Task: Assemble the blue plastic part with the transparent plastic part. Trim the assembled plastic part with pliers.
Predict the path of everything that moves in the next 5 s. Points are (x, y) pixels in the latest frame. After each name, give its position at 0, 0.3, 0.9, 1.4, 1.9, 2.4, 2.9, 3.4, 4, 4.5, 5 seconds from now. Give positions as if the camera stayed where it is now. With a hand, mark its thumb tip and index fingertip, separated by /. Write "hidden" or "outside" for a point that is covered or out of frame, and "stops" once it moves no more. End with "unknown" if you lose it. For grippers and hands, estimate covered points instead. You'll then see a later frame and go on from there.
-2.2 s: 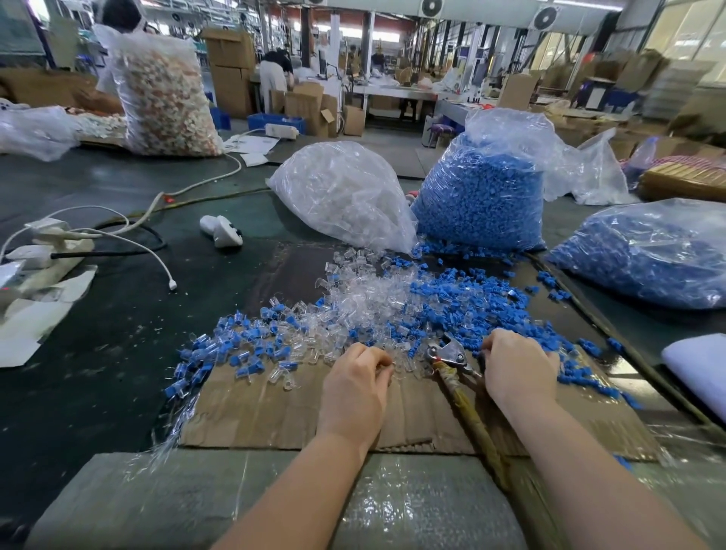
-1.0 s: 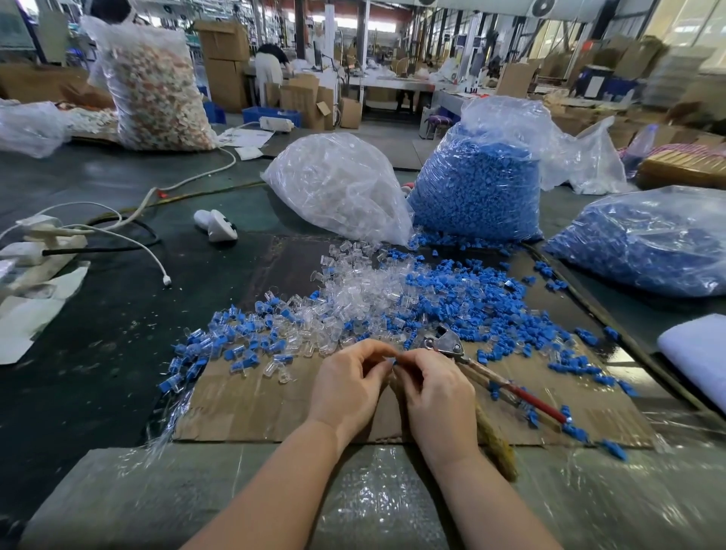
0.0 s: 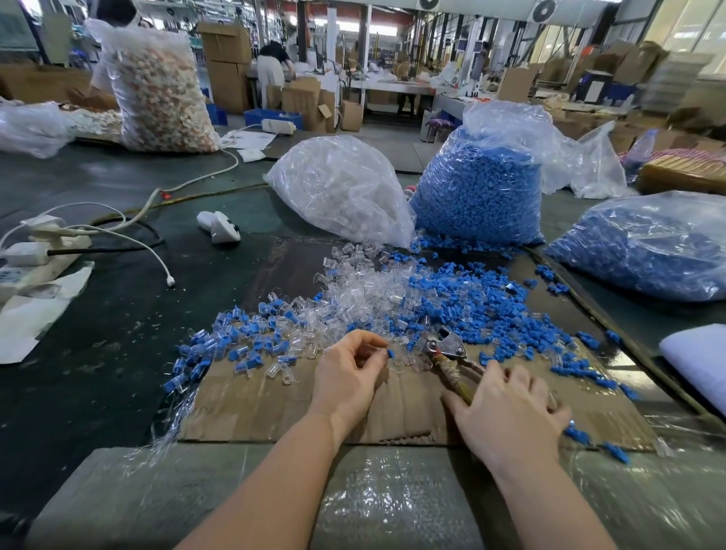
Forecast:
red-handled pliers: (465, 374) (452, 363) (420, 376) (418, 373) (417, 373) (431, 369) (463, 360) (460, 363) (480, 364) stops
small blue plastic part: (389, 353) (384, 346) (376, 338) (378, 338) (380, 342) hidden hidden hidden hidden hidden hidden
small transparent plastic part: (383, 352) (378, 345) (372, 338) (374, 338) (376, 340) hidden hidden hidden hidden hidden hidden
left hand: (383, 353)/(391, 346) (379, 347)/(384, 337) (369, 338)/(374, 331) (371, 341)/(376, 334) (373, 342)/(378, 335) (371, 341)/(370, 333) (320, 316)/(326, 307) (316, 324)/(318, 309) (404, 358)/(410, 348) (405, 362)/(409, 354) (404, 363)/(411, 359)
right hand: (440, 382)/(487, 361) (445, 360)/(472, 369) (414, 396)/(418, 401) (423, 390)/(420, 394) (413, 386)/(416, 393) (410, 379)/(424, 361) (442, 364)/(478, 329) (437, 367)/(474, 331) (434, 355)/(420, 345) (428, 357)/(418, 343) (510, 353)/(489, 339)

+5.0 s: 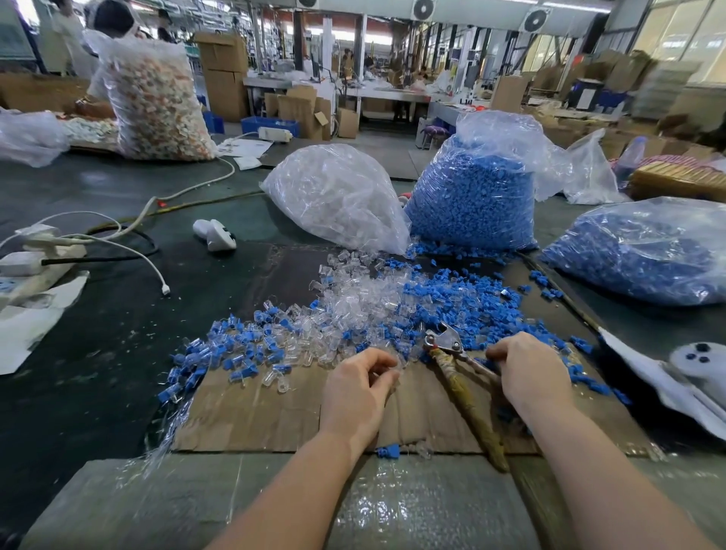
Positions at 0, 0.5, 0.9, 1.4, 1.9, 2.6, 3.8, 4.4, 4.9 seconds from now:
red-handled pliers: (467, 380) (467, 380) (467, 380) (467, 380) (467, 380) (467, 380) (424, 369) (427, 377) (426, 375)
small blue plastic part: hidden hidden (400, 371) (401, 373) (400, 371) (402, 373) (386, 344) stops
small transparent plastic part: (399, 364) (393, 360) (392, 366) (394, 371) (394, 369) (396, 370) (380, 342) stops
left hand: (401, 370)/(407, 366) (392, 360)/(401, 353) (389, 361)/(398, 363) (393, 368)/(405, 366) (393, 366)/(404, 367) (396, 366)/(407, 366) (381, 345)/(382, 340) stops
right hand: (506, 358)/(485, 344) (428, 349)/(425, 347) (403, 382)/(408, 386) (406, 382)/(412, 389) (401, 375)/(403, 379) (402, 379)/(397, 365) (419, 371)/(438, 398) (433, 398)/(431, 400) (427, 394)/(430, 397)

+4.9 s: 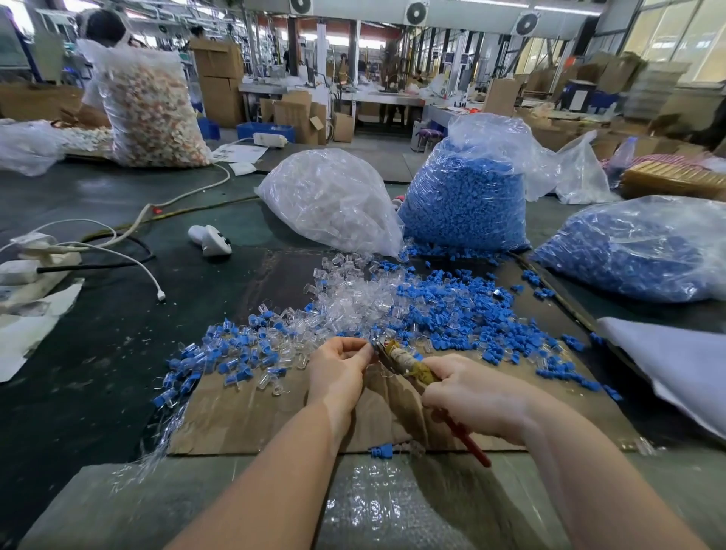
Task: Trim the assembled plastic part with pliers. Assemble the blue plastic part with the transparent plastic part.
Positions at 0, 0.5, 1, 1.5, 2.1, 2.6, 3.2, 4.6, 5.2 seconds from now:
red-handled pliers: (417, 375) (417, 377) (431, 363) (445, 362) (464, 371) stops
left hand: (369, 345)/(369, 342) (372, 349)/(373, 346) (370, 350)/(372, 345) (377, 357)/(385, 352) (269, 319)/(275, 313) (292, 329)/(297, 314) (396, 364)/(395, 337) (379, 367)/(387, 340) (387, 366)/(389, 359)
right hand: (419, 394)/(421, 397) (419, 390)/(410, 394) (416, 385)/(417, 383) (428, 366)/(463, 335) (500, 351)/(497, 337) (482, 351)/(462, 342) (461, 342)/(456, 338) (411, 384)/(404, 368) (411, 386)/(406, 365)

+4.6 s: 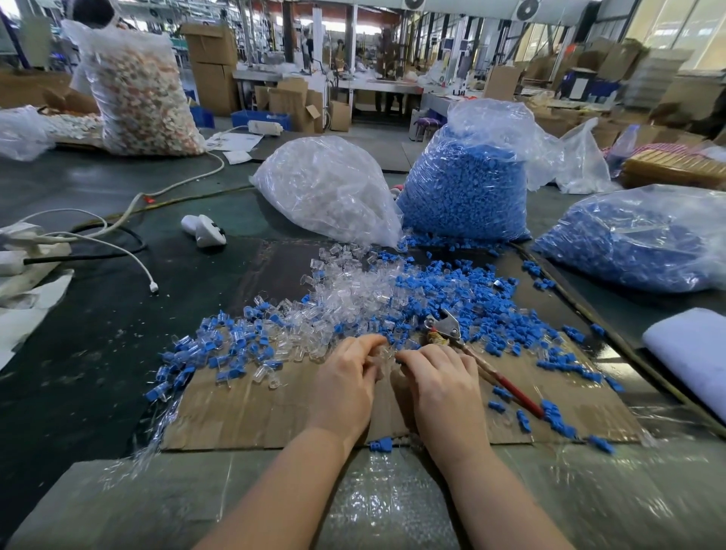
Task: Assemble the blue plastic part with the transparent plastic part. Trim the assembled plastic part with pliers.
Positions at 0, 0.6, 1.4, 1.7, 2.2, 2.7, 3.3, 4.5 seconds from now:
red-handled pliers: (474, 361) (474, 361) (474, 361) (474, 361) (474, 361) (474, 361) (454, 353) (435, 370)
small blue plastic part: hidden (402, 365) (391, 363) (395, 364) (391, 365) (391, 366) (388, 361) (375, 325)
small transparent plastic part: (379, 354) (386, 363) (381, 358) (388, 364) (385, 360) (385, 361) (383, 358) (371, 326)
left hand: (378, 359)/(387, 332) (386, 358)/(388, 352) (380, 357)/(387, 356) (388, 364)/(395, 362) (382, 359)/(393, 355) (388, 362)/(395, 358) (382, 359)/(388, 355) (368, 330)/(368, 326)
right hand: (411, 376)/(403, 360) (411, 378)/(406, 357) (396, 371)/(406, 380) (394, 372)/(409, 383) (390, 376)/(392, 360) (388, 376)/(392, 356) (449, 355)/(474, 346) (429, 389)/(419, 384)

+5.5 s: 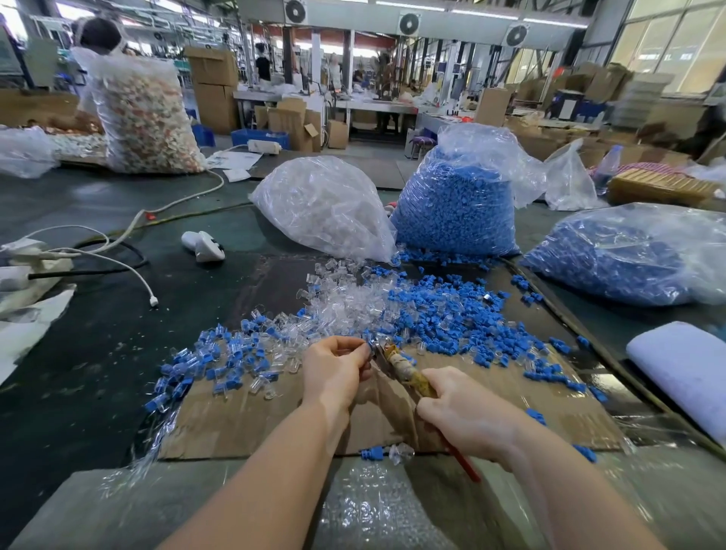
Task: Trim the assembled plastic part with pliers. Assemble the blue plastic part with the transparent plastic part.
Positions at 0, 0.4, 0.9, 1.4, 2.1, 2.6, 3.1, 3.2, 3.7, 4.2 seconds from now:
red-handled pliers: (415, 380) (431, 371) (438, 377) (462, 378) stops
left hand: (364, 347)/(366, 342) (311, 334)/(317, 327) (254, 339)/(263, 329) (383, 363)/(388, 347) (395, 373)/(395, 348) (387, 367)/(385, 360) (384, 377)/(388, 363) (384, 377)/(385, 373) (377, 372)/(383, 363) (374, 371)/(384, 367)
right hand: (417, 397)/(415, 410) (428, 383)/(437, 348) (420, 382)/(451, 344) (487, 358)/(483, 340) (432, 345)/(422, 337) (402, 371)/(396, 368) (403, 373)/(396, 369) (402, 373)/(396, 368) (394, 377)/(390, 371) (382, 381)/(382, 368)

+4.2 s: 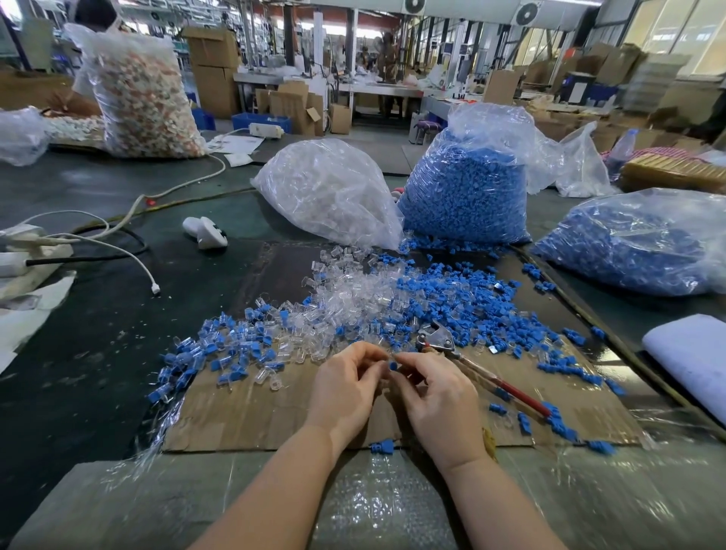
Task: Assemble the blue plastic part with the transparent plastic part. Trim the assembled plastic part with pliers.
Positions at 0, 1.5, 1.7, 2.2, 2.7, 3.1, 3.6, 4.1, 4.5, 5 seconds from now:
red-handled pliers: (474, 370) (451, 363) (443, 351) (424, 366) (418, 367) (422, 368) (421, 368) (426, 374) (421, 381) (427, 388)
small blue plastic part: (392, 365) (389, 364) (386, 355) (377, 332) (374, 330) (376, 332) hidden hidden hidden hidden
small transparent plastic part: (387, 363) (385, 360) (382, 352) (373, 334) (370, 333) (371, 335) hidden hidden hidden hidden
left hand: (384, 363)/(394, 359) (383, 364)/(387, 358) (378, 356)/(381, 352) (374, 337)/(375, 334) (371, 333)/(373, 333) (372, 335)/(374, 334) (343, 327)/(345, 328) (243, 324)/(254, 315) (357, 339)/(360, 325) (372, 350)/(375, 328)
right hand: (392, 373)/(392, 359) (443, 368)/(475, 335) (439, 350)/(452, 354) (422, 391)/(425, 389) (418, 397)/(417, 392) (423, 386)/(425, 394) (412, 387)/(410, 384) (405, 381)/(428, 330) (426, 358)/(434, 334) (502, 346)/(491, 323)

